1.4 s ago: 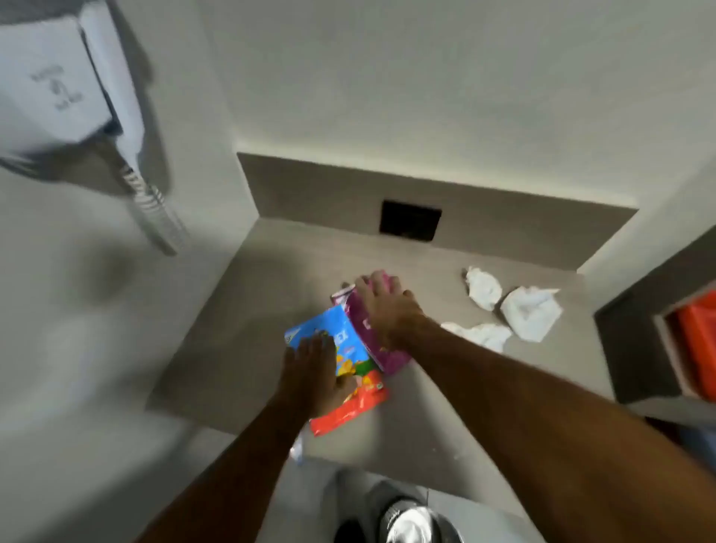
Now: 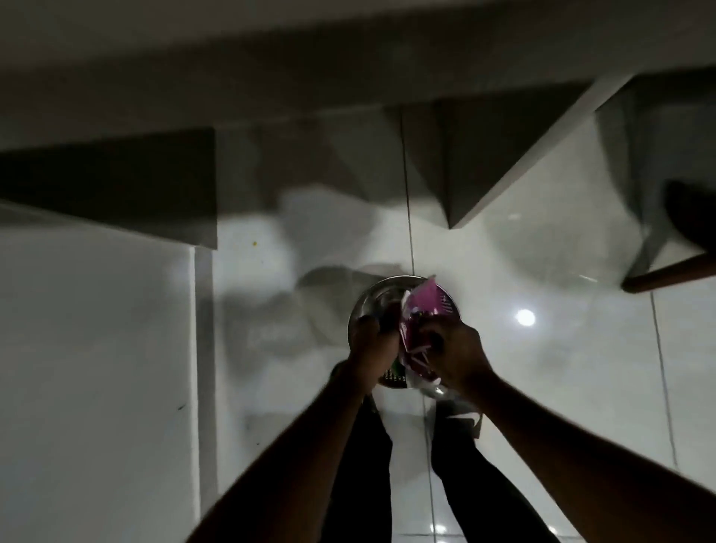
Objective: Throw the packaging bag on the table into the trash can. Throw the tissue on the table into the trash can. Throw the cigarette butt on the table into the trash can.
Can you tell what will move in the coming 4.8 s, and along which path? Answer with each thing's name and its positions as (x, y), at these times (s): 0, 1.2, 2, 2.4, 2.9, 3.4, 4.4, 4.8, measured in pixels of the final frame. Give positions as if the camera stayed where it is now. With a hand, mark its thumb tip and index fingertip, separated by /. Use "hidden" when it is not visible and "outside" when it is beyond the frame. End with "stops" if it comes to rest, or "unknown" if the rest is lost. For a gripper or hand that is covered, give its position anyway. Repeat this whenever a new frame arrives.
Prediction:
crumpled white tissues: outside outside outside hidden (389, 348) (399, 322) hidden hidden
large crumpled white tissue: hidden hidden outside hidden (469, 360) (427, 322) hidden hidden

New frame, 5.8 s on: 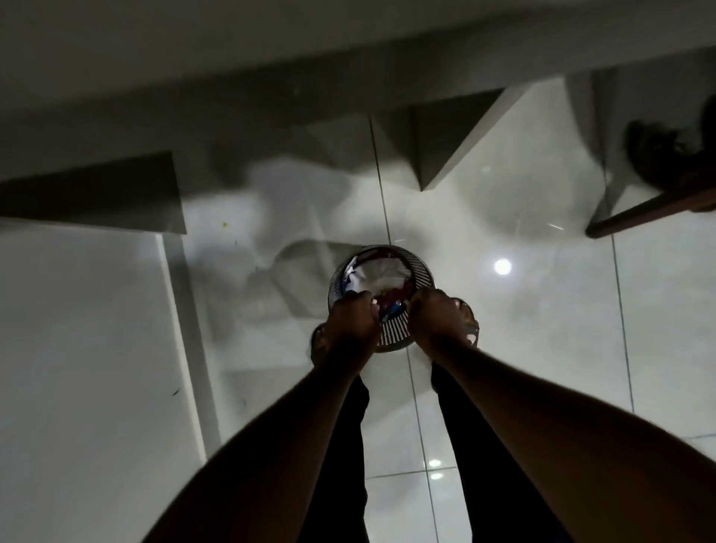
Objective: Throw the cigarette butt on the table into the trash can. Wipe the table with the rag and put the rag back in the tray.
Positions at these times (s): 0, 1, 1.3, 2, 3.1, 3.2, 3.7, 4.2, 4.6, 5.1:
red rag: hidden hidden hidden hidden (437, 306) (451, 311) outside outside hidden (222, 144)
perforated metal trash can: (380, 297) (380, 297) (380, 297) (380, 297) (387, 284) (393, 287) (437, 404) (382, 494) (257, 466) (148, 428)

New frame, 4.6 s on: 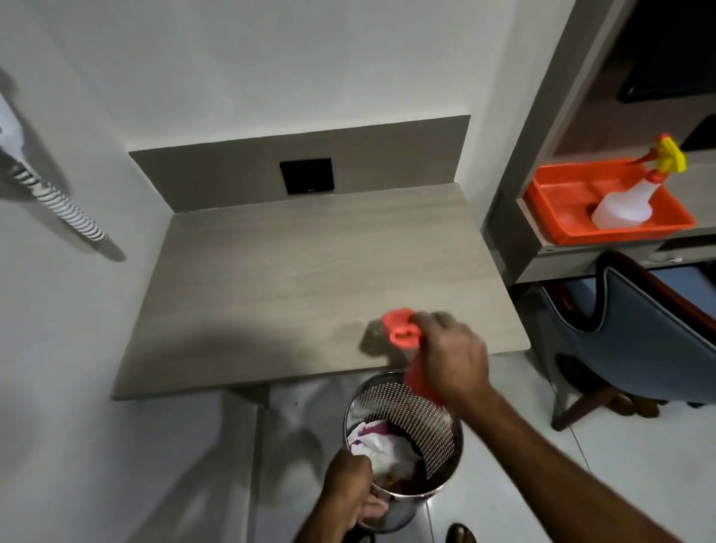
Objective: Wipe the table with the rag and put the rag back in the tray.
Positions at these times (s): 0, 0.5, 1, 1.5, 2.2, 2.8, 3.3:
red rag: (412, 347) (387, 367) (448, 456) (466, 478) (539, 379) (670, 178) (600, 182)
perforated metal trash can: (401, 446) (364, 442) (424, 463) (432, 473) (487, 475) hidden hidden
left hand: (365, 462)/(376, 461) (335, 459)/(346, 458) (400, 481)/(409, 488) (409, 497)/(414, 495) (540, 382)/(529, 364) (641, 146)/(649, 128) (572, 178)/(582, 171)
right hand: (422, 348)/(416, 323) (370, 413)/(367, 387) (456, 483)/(451, 452) (464, 491)/(463, 469) (505, 449)/(572, 424) (644, 223)/(662, 222) (582, 205)/(585, 201)

